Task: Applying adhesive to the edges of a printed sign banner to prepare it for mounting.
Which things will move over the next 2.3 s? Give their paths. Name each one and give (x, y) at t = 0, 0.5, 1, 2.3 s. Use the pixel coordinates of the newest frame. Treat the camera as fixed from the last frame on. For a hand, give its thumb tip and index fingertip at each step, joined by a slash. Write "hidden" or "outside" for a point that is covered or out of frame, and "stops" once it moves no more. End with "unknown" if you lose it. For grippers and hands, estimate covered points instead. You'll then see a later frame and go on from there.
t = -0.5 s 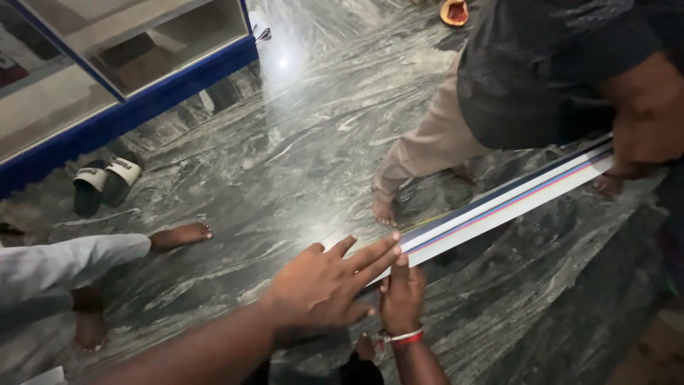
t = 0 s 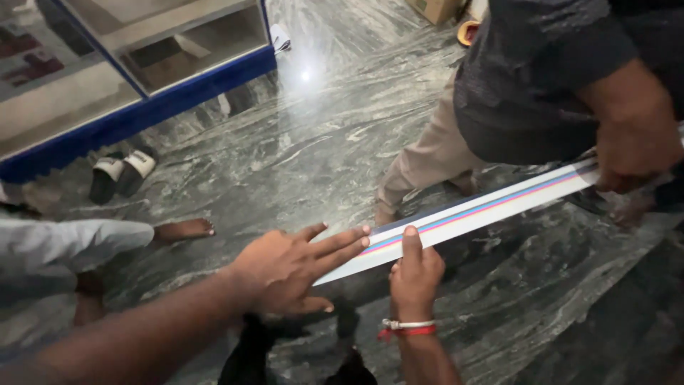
long white strip with blue and pink stripes: (427, 229) (438, 240) (440, 233) (428, 238)
left hand: (329, 311)/(367, 240) (359, 316)/(393, 241) (367, 296)/(401, 232) (367, 288)/(412, 231)
right hand: (415, 232)/(399, 254) (410, 250)/(391, 255) (449, 228)/(427, 245) (469, 224)/(450, 238)

